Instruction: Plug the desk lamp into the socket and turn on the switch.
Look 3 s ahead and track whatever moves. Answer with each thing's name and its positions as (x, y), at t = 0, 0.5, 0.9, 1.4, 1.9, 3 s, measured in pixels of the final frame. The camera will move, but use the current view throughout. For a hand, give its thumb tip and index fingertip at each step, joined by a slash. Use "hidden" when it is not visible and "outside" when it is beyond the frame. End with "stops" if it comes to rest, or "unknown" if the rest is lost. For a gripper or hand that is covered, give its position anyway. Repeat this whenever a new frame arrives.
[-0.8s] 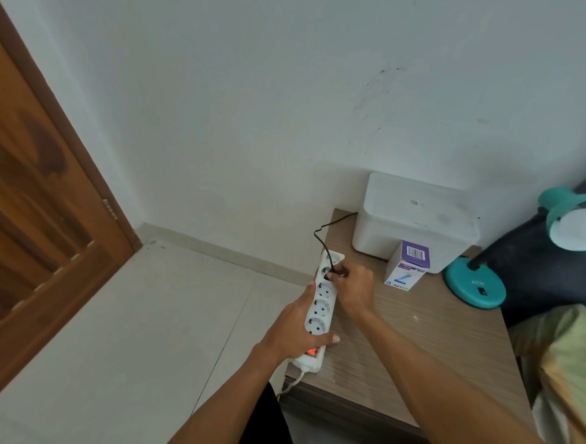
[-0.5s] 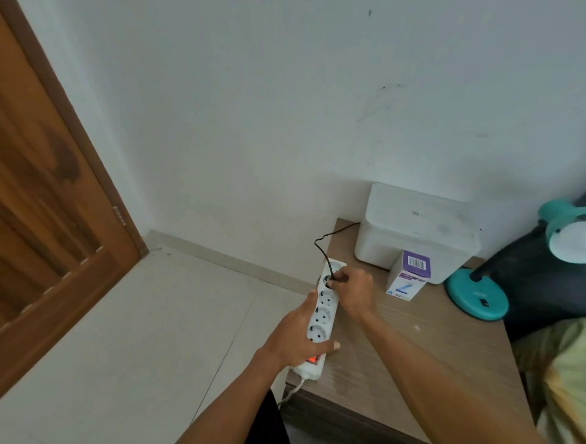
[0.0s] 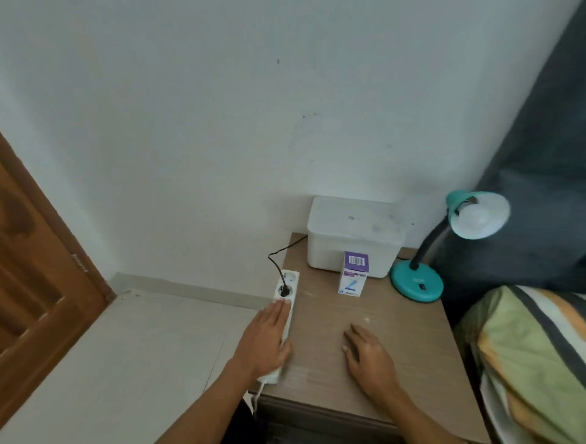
left hand: (292, 337)/(287, 300) (409, 323)/(399, 293) (414, 298)/(406, 276) (411, 297)/(405, 278) (409, 297)/(404, 278) (407, 298)/(402, 282)
right hand: (346, 345)/(346, 328) (432, 323)/(441, 311) (422, 301)/(429, 284) (419, 304)/(427, 289) (419, 303)/(427, 287) (419, 309)/(429, 287)

